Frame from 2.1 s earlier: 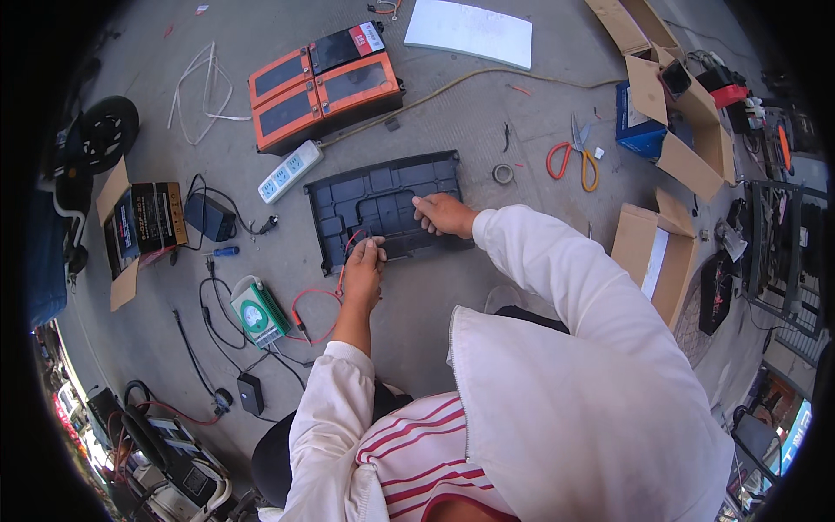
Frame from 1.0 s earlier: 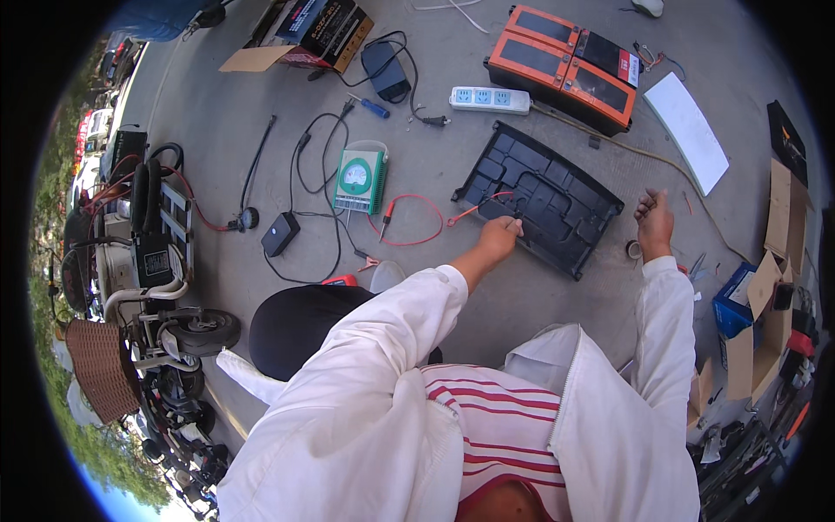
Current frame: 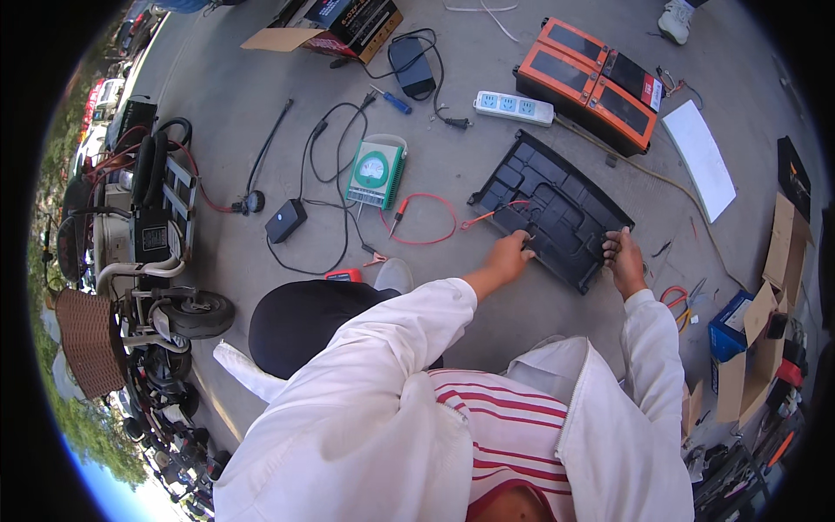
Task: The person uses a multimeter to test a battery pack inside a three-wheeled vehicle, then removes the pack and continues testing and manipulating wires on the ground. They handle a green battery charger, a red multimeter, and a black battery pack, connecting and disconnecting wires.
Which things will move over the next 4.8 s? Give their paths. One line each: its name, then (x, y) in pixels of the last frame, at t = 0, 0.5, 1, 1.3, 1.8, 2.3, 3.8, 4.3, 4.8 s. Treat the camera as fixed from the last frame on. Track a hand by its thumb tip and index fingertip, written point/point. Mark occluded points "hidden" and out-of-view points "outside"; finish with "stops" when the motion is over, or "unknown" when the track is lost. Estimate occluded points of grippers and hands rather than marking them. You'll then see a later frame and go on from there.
black electrical tape roll: (638, 267) (638, 267) (638, 267) (638, 267) (638, 267) (638, 267) outside outside (617, 2)
short black wire with red connector: (528, 241) (520, 270) stops
left hand: (530, 251)/(525, 236) (468, 240)/(461, 224) (389, 223)/(376, 220) (442, 195)/(444, 194) (464, 188)/(466, 190) (481, 174)/(481, 173) outside outside outside
right hand: (624, 226)/(607, 235) (620, 213)/(601, 220) (618, 212)/(597, 219) (626, 217)/(604, 222) (638, 239)/(617, 242) (603, 313)/(595, 314) unknown

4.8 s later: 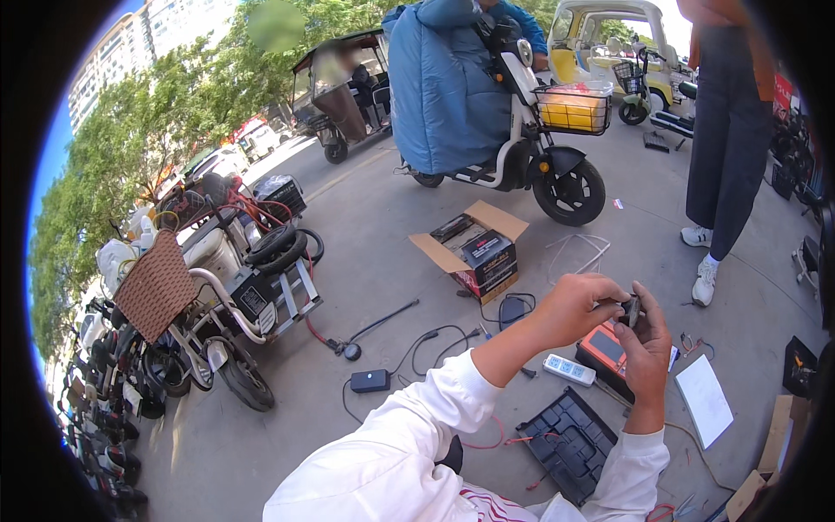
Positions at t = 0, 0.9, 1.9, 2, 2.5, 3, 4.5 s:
black electrical tape roll: (631, 311) (624, 316) (620, 322) (620, 322) (615, 322) (612, 323) (599, 340)
left hand: (619, 313)/(626, 296) (609, 303)/(609, 298) (607, 310)/(608, 306) (606, 310)/(607, 307) (604, 306)/(602, 306) (599, 303)/(596, 302) (531, 302)/(538, 287)
right hand: (621, 325)/(638, 283) (618, 335)/(622, 294) (612, 328)/(616, 301) (612, 328)/(615, 301) (609, 333)/(613, 302) (606, 340)/(609, 308) (606, 355)/(595, 338)

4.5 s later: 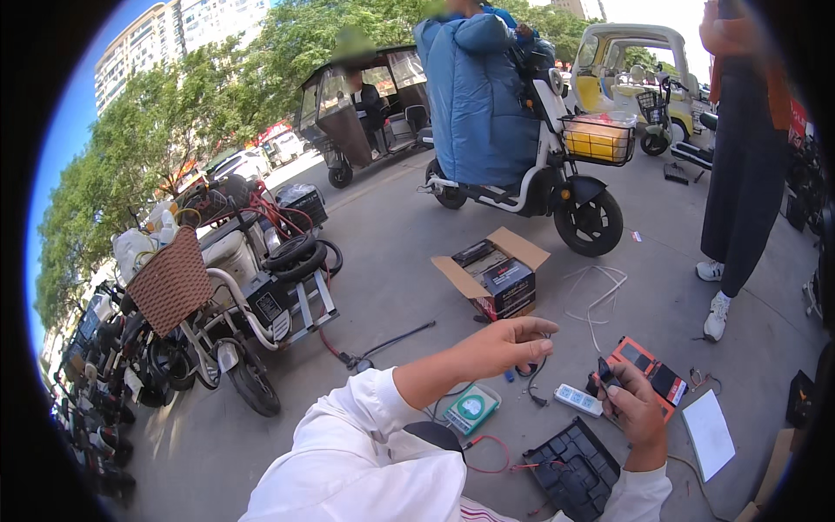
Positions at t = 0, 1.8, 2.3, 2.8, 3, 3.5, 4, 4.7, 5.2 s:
black electrical tape roll: (605, 375) (576, 392) (571, 393) (569, 392) (571, 388) (566, 389) stops
left hand: (543, 337)/(550, 321) (556, 372)/(555, 375) (552, 367)/(550, 371) (549, 367)/(549, 371) (550, 369)/(549, 372) (549, 375)/(549, 376) stops
right hand: (611, 390)/(601, 372) (575, 401)/(566, 383) (579, 409)/(570, 374) (581, 412)/(569, 375) (581, 404)/(570, 374) (570, 403)/(566, 386) (561, 404)/(558, 393) (555, 401)/(559, 389) (565, 393)/(563, 396)

